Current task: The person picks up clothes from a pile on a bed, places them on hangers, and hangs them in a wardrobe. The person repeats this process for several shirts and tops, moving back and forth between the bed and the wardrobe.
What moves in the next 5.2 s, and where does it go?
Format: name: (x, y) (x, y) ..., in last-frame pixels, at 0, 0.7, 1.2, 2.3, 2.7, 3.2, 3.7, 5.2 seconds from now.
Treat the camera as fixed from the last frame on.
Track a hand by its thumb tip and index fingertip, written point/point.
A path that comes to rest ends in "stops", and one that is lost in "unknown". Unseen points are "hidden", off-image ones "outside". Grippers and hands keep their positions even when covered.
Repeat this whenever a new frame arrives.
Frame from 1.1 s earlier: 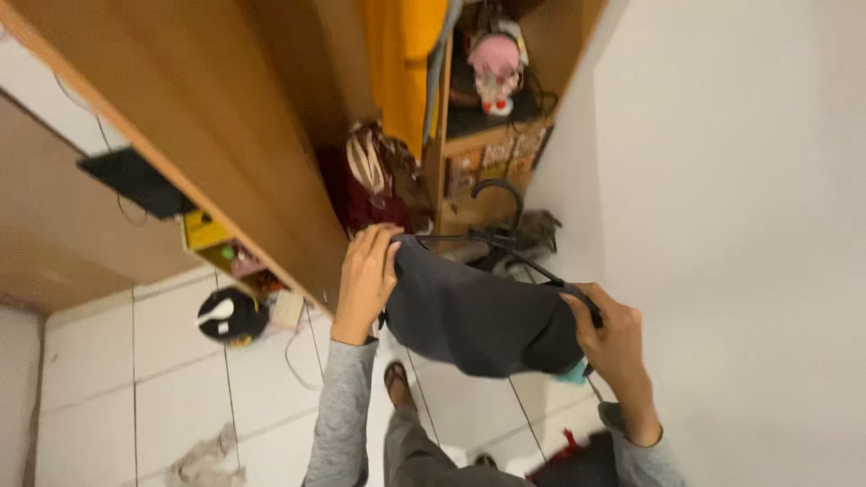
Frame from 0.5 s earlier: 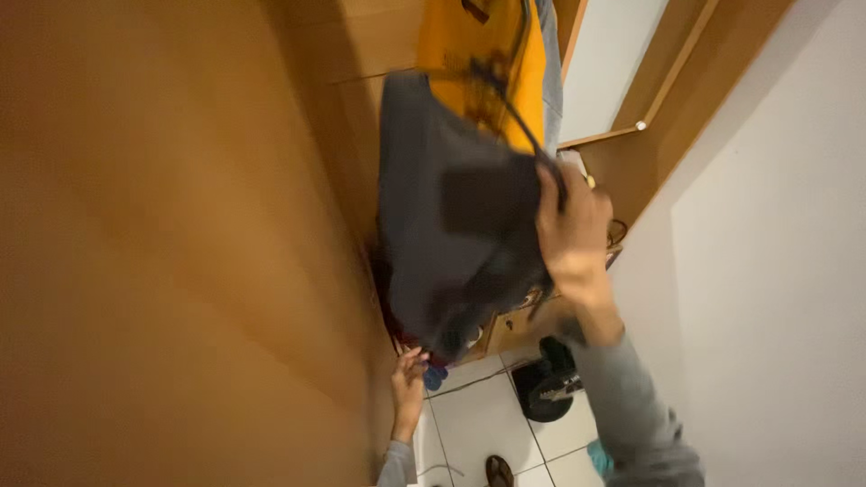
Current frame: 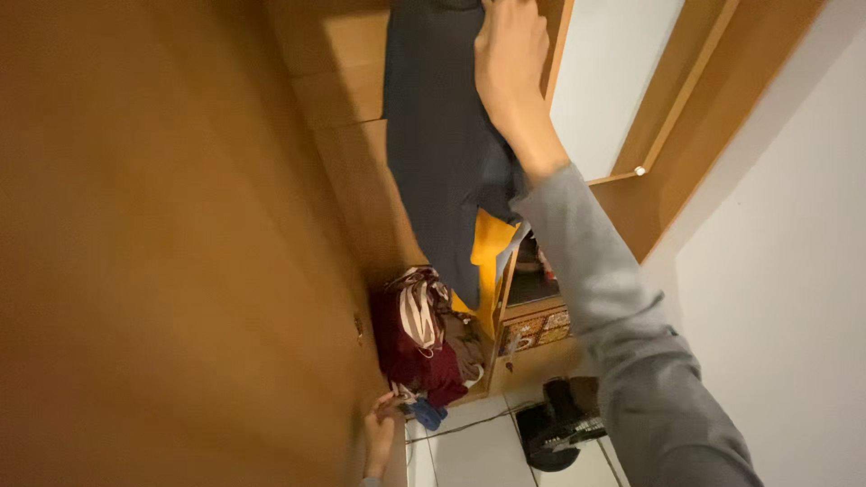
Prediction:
plain dark gray shirt: (436, 135) (439, 146) (443, 195) hidden hidden hidden hidden hidden
left hand: (391, 407)/(398, 384) (386, 419)/(394, 400) (402, 406)/(408, 399) outside outside outside outside unknown
right hand: (496, 6)/(495, 6) (471, 51)/(488, 25) (494, 217)/(527, 190) outside outside unknown

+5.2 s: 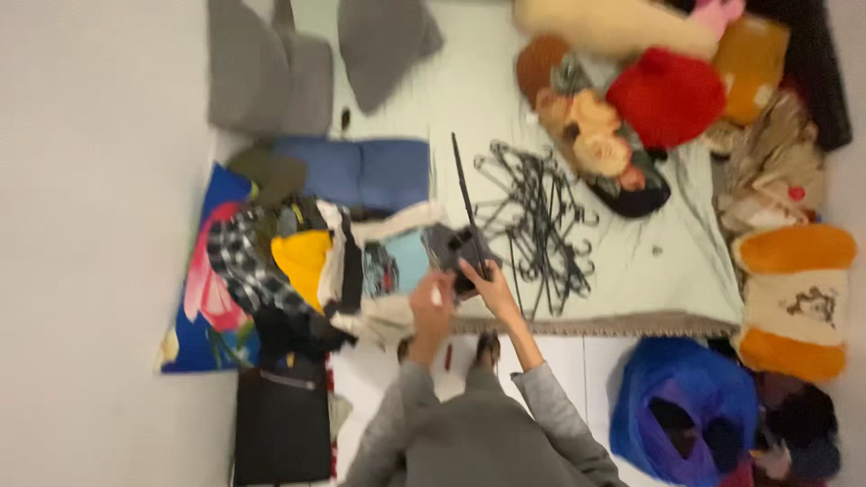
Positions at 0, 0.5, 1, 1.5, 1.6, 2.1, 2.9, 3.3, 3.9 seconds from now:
dark Dickies logo T-shirt: (457, 257) (451, 269) (485, 278) (434, 245) (424, 246) (409, 254) (436, 273) (415, 254) (438, 248)
black plastic hanger: (468, 206) (556, 111) (604, 122) (505, 196) (512, 224) (501, 225) (486, 220) (492, 212) (425, 182)
left hand: (446, 276)/(441, 278) (417, 257)/(411, 249) (428, 250)/(432, 228) (429, 241)/(435, 212) (412, 229)/(416, 198) (396, 217)/(409, 198) (449, 212)/(439, 199) (438, 214)/(429, 202) (356, 201)/(354, 187)
right hand: (466, 264)/(471, 263) (482, 240)/(497, 217) (543, 242)/(563, 224) (545, 269)/(543, 275) (556, 279)/(564, 291) (568, 261)/(586, 272) (544, 237)/(599, 264) (435, 233)/(456, 226) (545, 203)/(539, 187)

